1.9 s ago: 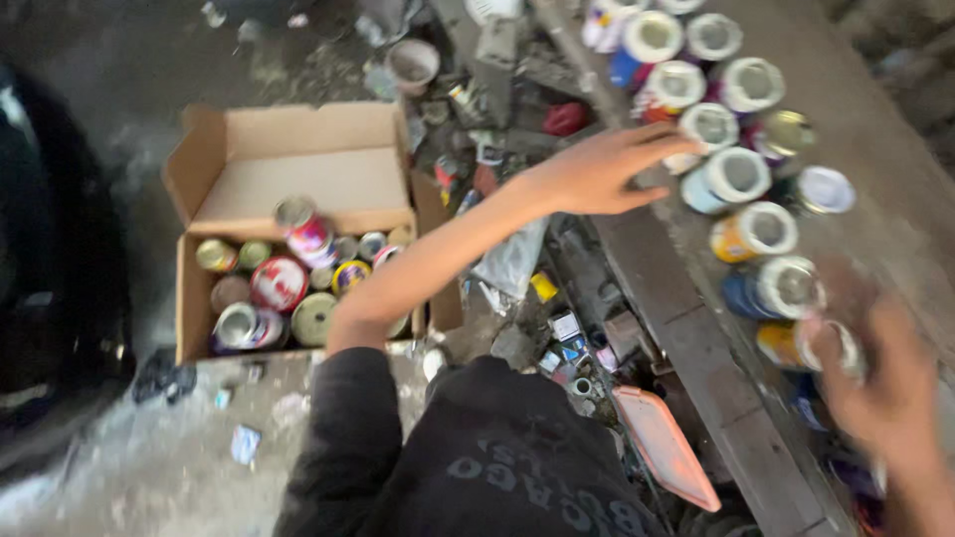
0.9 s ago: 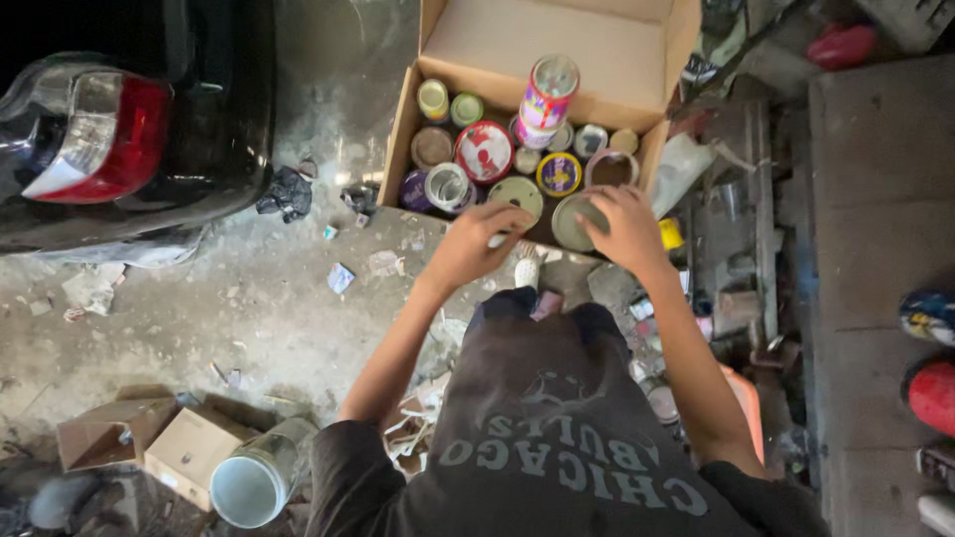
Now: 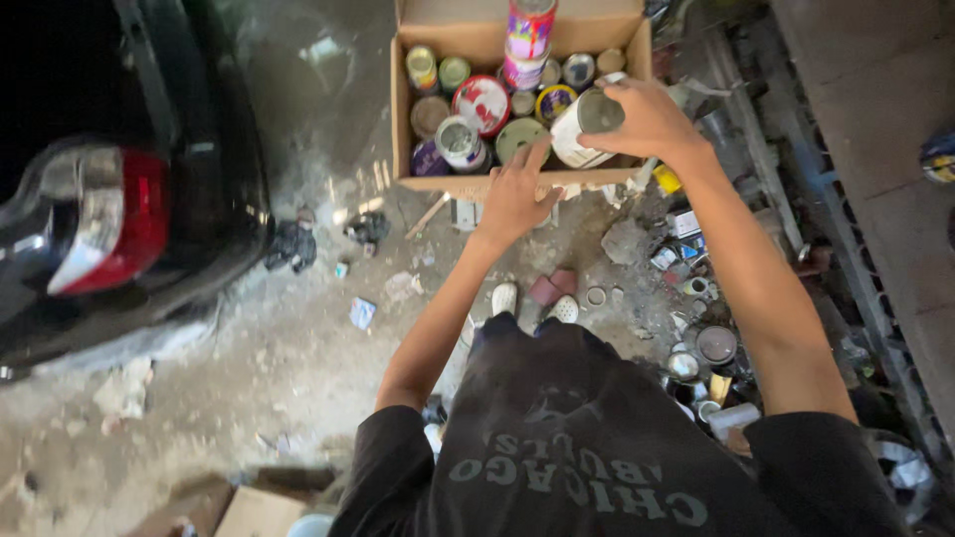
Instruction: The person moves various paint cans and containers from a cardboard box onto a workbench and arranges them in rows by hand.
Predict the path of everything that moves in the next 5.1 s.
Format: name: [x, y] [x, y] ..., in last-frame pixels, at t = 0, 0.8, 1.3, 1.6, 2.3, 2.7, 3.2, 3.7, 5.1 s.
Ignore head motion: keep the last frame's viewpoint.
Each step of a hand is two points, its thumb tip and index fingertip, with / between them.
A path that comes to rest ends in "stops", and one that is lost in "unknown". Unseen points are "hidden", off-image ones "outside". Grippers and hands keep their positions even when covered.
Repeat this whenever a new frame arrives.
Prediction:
large cream can with olive lid: [586, 128] outside outside outside outside outside outside outside hidden
left hand: [561, 193]/[546, 135] outside outside outside outside outside outside outside [661, 188]/[652, 156]
right hand: [583, 144]/[599, 86] outside outside outside outside outside outside outside [716, 145]/[730, 85]

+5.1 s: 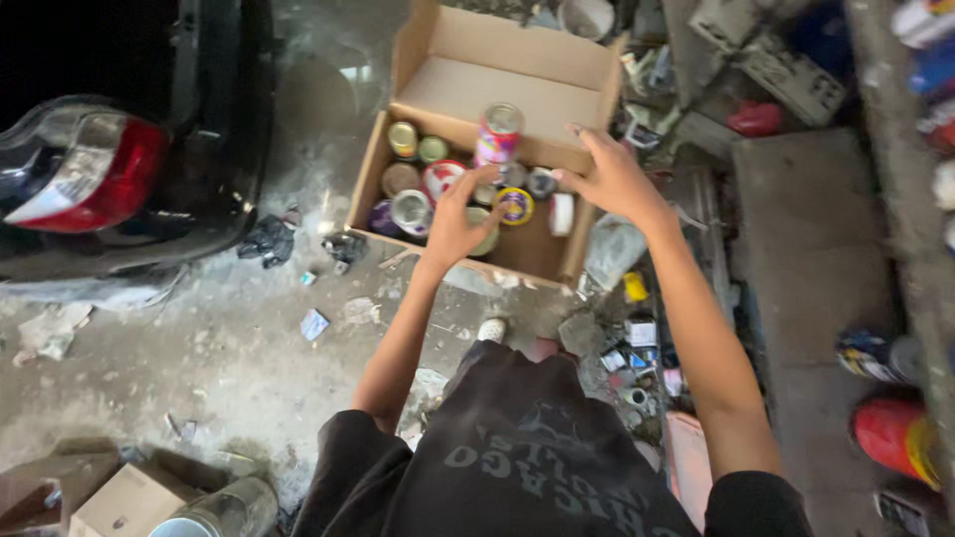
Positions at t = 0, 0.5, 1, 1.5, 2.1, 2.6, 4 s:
red and pink paint can: [500, 131] [493, 126] [511, 111] [467, 128] [424, 121] [417, 109] [417, 109]
purple paint can with gold lid: [492, 160] [483, 159] [477, 138] [388, 116] [366, 137] [443, 144] outside
left hand: [503, 207]/[493, 177] [481, 163]/[465, 103] [481, 144]/[461, 91] [399, 121]/[369, 82] [371, 144]/[340, 95] [448, 151]/[412, 91] outside
right hand: [555, 178]/[572, 129] [471, 139]/[500, 94] [482, 122]/[514, 92] [452, 140]/[465, 92] [406, 134]/[418, 77] [443, 175]/[444, 110] outside

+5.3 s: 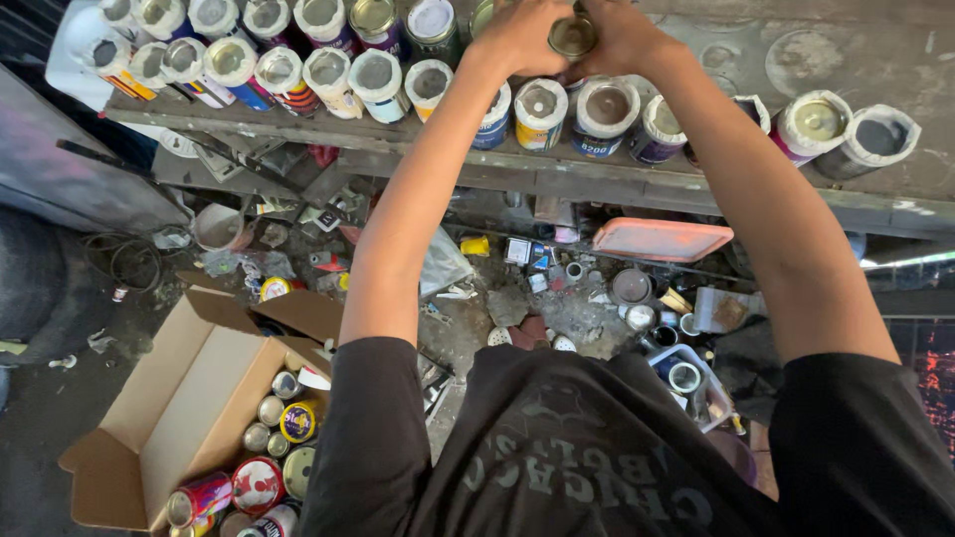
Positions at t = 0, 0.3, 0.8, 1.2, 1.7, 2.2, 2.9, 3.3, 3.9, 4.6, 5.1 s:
red and pink paint can: [198, 498] [198, 498] [198, 498] [198, 498] [198, 498] [157, 491] [121, 493] [185, 419] [587, 142] [626, 63] [628, 78]
purple paint can with gold lid: [571, 39] [570, 42] [567, 52] [564, 95] stops
left hand: [560, 66]/[569, 29] [559, 73]/[564, 35] [557, 66]/[568, 22] [422, 240]/[412, 210] [140, 521]/[106, 517] outside outside [180, 471]/[129, 442] [560, 192]/[572, 121] [610, 104]/[606, 78] [603, 89]/[605, 79]
right hand: [567, 84]/[570, 14] [569, 86]/[582, 26] [576, 87]/outside [433, 228]/[408, 179] [214, 447]/[182, 424] outside/[72, 519] outside/[52, 523] [133, 494]/[119, 443] [551, 192]/[591, 125] [614, 93]/[630, 53] [617, 111]/[627, 68]

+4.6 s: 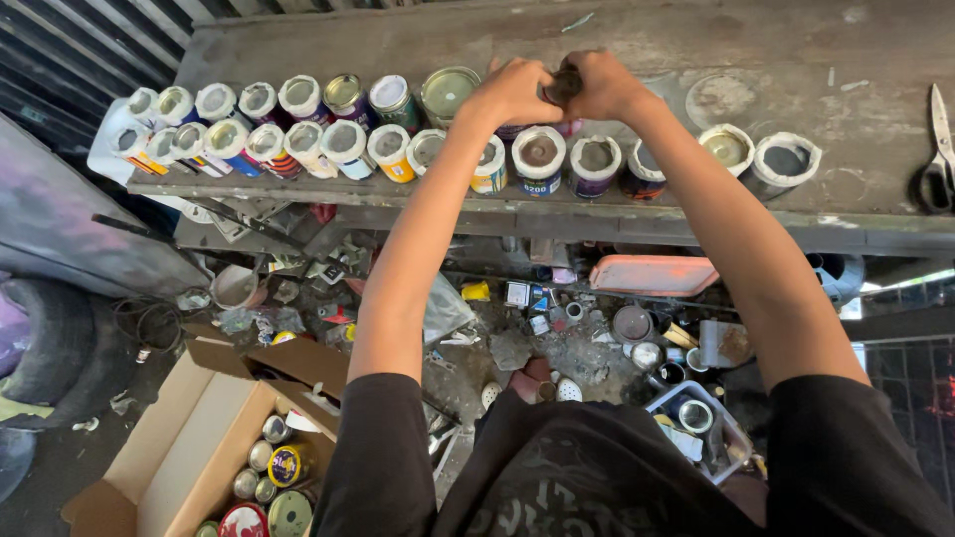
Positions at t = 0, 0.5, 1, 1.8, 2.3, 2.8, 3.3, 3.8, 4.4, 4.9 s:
red and pink paint can: [564, 87] [569, 99] [570, 97] [570, 87] [575, 88] [569, 111] stops
left hand: [551, 121]/[548, 100] [548, 110]/[550, 103] [546, 107]/[551, 102] [547, 90]/[544, 69] [553, 93]/[556, 81] [541, 148]/[547, 133] [555, 199]/[538, 127] [551, 207]/[532, 137] [493, 197]/[493, 140] [450, 217]/[457, 144]
right hand: [558, 113]/[569, 79] [563, 128]/[568, 91] [561, 126]/[568, 95] [561, 100]/[564, 84] [564, 102]/[570, 82] [585, 132]/[600, 98] [591, 217]/[594, 157] [592, 218]/[596, 157] [543, 219]/[539, 131] [502, 218]/[501, 142]

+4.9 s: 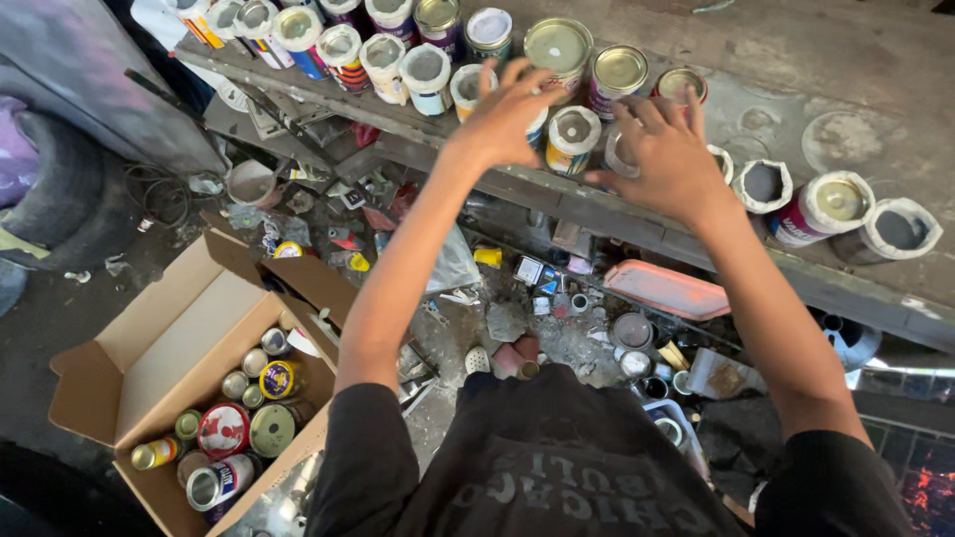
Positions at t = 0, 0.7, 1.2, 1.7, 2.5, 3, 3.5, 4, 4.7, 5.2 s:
small cream can with white rim: [385, 67] [385, 67] [385, 67] [385, 67] [403, 66] [398, 75] [398, 75] [368, 55] [386, 66] [383, 76]
left hand: [531, 170]/[563, 93] [473, 126]/[484, 71] [476, 132]/[483, 71] [370, 74]/[396, 26] [394, 81]/[401, 27] [383, 93]/[399, 41] [394, 95]/[392, 42] [361, 68]/[353, 11] [358, 82]/[347, 51] [364, 97]/[346, 55]
right hand: [592, 183]/[618, 102] [505, 146]/[521, 71] [512, 150]/[526, 72] [414, 102]/[424, 31] [424, 109]/[432, 48] [433, 110]/[434, 46] [414, 111]/[410, 27] [381, 91]/[380, 6] [365, 88]/[373, 29] [378, 103]/[367, 44]

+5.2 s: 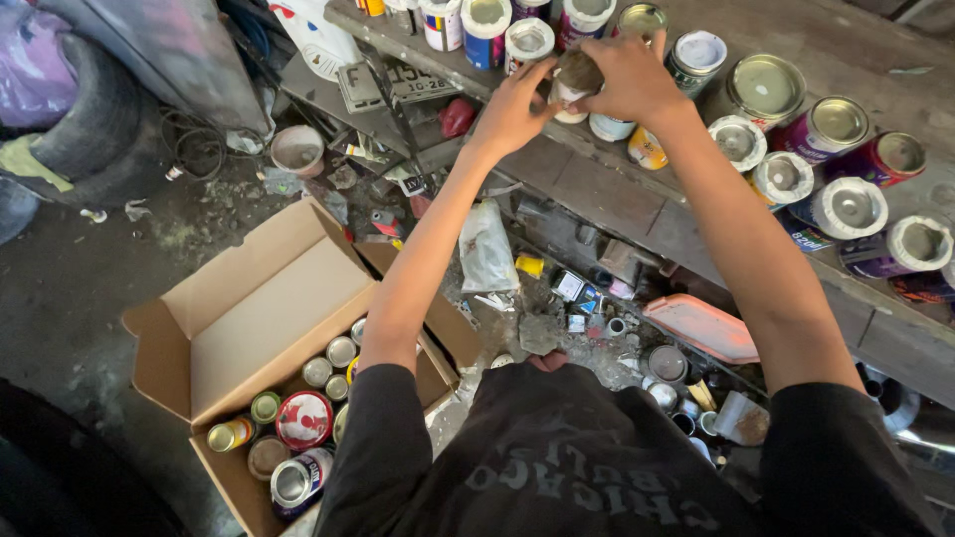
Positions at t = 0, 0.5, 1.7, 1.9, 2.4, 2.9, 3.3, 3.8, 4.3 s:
small cream can with white rim: [575, 85] [573, 83] [592, 22] [596, 51] [592, 77] [583, 79] [584, 85] [586, 81] [580, 104]
red striped can with white rim: [528, 45] [528, 45] [528, 45] [528, 45] [528, 45] [539, 45] [537, 45] [541, 30] [543, 49]
left hand: [557, 105]/[555, 57] [546, 87]/[549, 49] [586, 52]/outside [581, 89]/outside [572, 100]/[620, 19] [537, 76]/[550, 15] [537, 71]/[555, 5] [544, 61]/outside [544, 81]/outside
right hand: [572, 115]/[578, 50] [570, 113]/[578, 46] [593, 78]/[622, 12] [605, 96]/[620, 25] [593, 110]/[615, 45] [592, 110]/[608, 42] [581, 107]/[596, 37] [587, 105]/[594, 28] [540, 99]/[552, 17]

